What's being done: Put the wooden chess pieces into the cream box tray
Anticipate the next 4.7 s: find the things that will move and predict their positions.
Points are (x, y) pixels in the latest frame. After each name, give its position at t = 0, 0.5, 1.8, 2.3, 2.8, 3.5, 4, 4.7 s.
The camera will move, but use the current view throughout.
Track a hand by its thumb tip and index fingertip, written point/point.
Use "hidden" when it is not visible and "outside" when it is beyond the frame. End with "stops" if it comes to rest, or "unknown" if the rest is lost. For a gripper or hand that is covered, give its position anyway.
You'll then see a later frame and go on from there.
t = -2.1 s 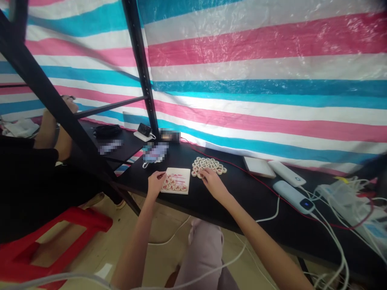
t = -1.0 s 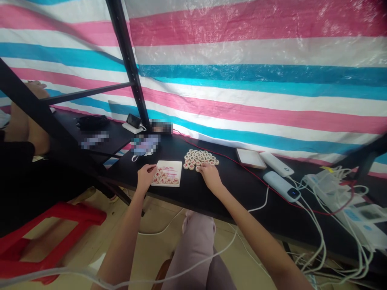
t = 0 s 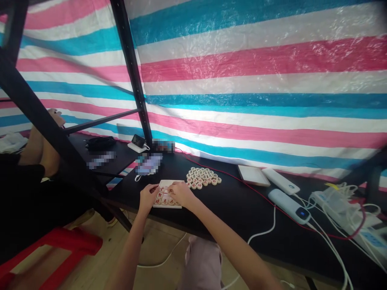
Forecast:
round wooden chess piece: (169, 193) (210, 193) hidden hidden hidden hidden hidden hidden
round wooden chess piece: (179, 203) (179, 203) (179, 201) (185, 190) (213, 189) (214, 188) (214, 184) hidden
right hand: (170, 193)/(169, 192) (212, 195)/(211, 196) (178, 204)/(180, 201) (185, 191)/(184, 192) (214, 189)/(209, 185) (214, 187)/(211, 183) (214, 185)/(210, 184) (174, 200)/(174, 198)

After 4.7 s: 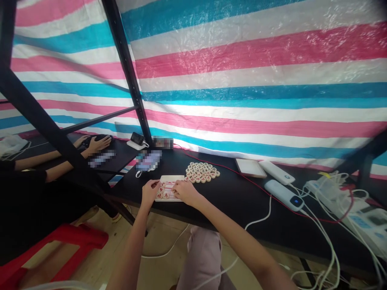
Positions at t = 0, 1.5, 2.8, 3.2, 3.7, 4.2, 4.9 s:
round wooden chess piece: hidden hidden hidden hidden (163, 190) (167, 190) (191, 184)
right hand: (174, 193)/(174, 192) (195, 184)/(192, 181) (221, 179)/(219, 180) (189, 185)/(185, 181) (164, 192)/(165, 193) (167, 191)/(167, 190) (194, 187)/(192, 187)

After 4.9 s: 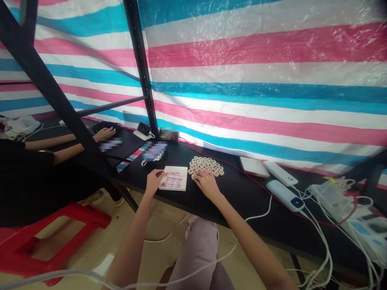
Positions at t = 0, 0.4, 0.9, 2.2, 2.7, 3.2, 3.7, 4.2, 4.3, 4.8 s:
folded paper chessboard with red lines: (174, 180) (174, 180) (174, 180) (174, 180) (174, 180) (174, 180) (174, 180) (174, 177) (174, 177) (207, 187)
round wooden chess piece: (165, 178) (167, 175) (180, 175) hidden hidden hidden hidden hidden hidden hidden
round wooden chess piece: (163, 185) (163, 185) (163, 185) (165, 183) (207, 180) (207, 174) hidden hidden hidden hidden
left hand: (165, 173)/(165, 172) (164, 172)/(165, 172) (164, 172)/(165, 172) (163, 172)/(165, 172) (163, 171)/(163, 170) (164, 170)/(163, 170) (157, 167)/(157, 166) (172, 176)/(174, 168) (172, 177)/(173, 170) (206, 182)/(203, 178)
right hand: (196, 180)/(195, 179) (172, 178)/(171, 173) (181, 175)/(179, 175) (165, 186)/(166, 185) (206, 181)/(207, 180) (209, 178)/(204, 176) (242, 168)/(237, 166) (229, 172)/(224, 172) (229, 172)/(224, 172) (226, 174)/(222, 175)

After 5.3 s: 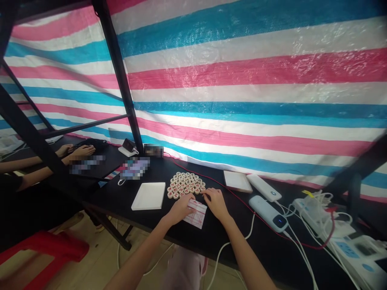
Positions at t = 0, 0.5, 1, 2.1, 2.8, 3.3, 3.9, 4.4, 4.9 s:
folded paper chessboard with red lines: (195, 213) (194, 214) (194, 214) (156, 195) (151, 199) stops
left hand: (194, 211)/(194, 203) (172, 195)/(171, 187) (135, 189)/(138, 190) (140, 192)/(142, 191) (140, 193)/(142, 192) (140, 193)/(142, 192) (140, 193)/(143, 192) (140, 192)/(143, 191) (143, 196)/(143, 190)
right hand: (205, 194)/(200, 193) (204, 195)/(200, 195) (203, 196)/(200, 195) (161, 193)/(160, 190) (154, 198)/(151, 190) (154, 200)/(151, 196) stops

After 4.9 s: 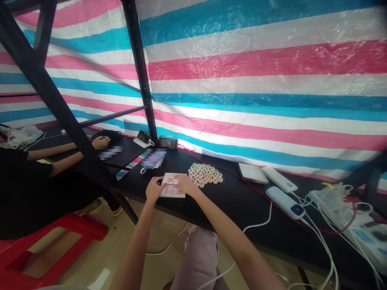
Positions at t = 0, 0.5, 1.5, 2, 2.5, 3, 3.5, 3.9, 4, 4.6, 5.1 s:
round wooden chess piece: hidden hidden hidden (201, 187) (199, 196) (171, 177) stops
right hand: (177, 185)/(175, 181) (178, 183)/(175, 174) (178, 187)/(179, 182) (198, 189)/(196, 185) (199, 198)/(199, 200) (169, 180)/(169, 178) (168, 177)/(169, 181) (181, 174)/(182, 174) (190, 179)/(190, 178) (209, 195)/(206, 193) (203, 193)/(201, 193)

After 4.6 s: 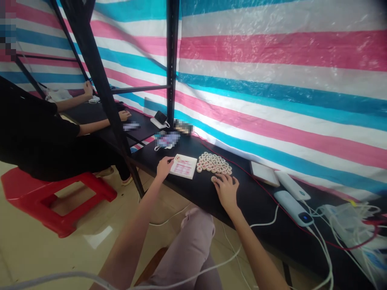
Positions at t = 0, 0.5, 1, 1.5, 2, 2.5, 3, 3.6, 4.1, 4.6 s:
round wooden chess piece: (214, 179) (209, 181) (184, 159) stops
round wooden chess piece: hidden hidden hidden hidden (202, 169) (205, 175) (196, 163) (190, 161) stops
right hand: (216, 181)/(213, 180) (210, 178)/(209, 179) (184, 157)/(184, 158) (184, 158)/(184, 162) (204, 168)/(201, 165) (205, 178)/(204, 177) (196, 164)/(195, 162) (195, 162)/(190, 163) (205, 178)/(201, 174) (207, 176)/(206, 178)

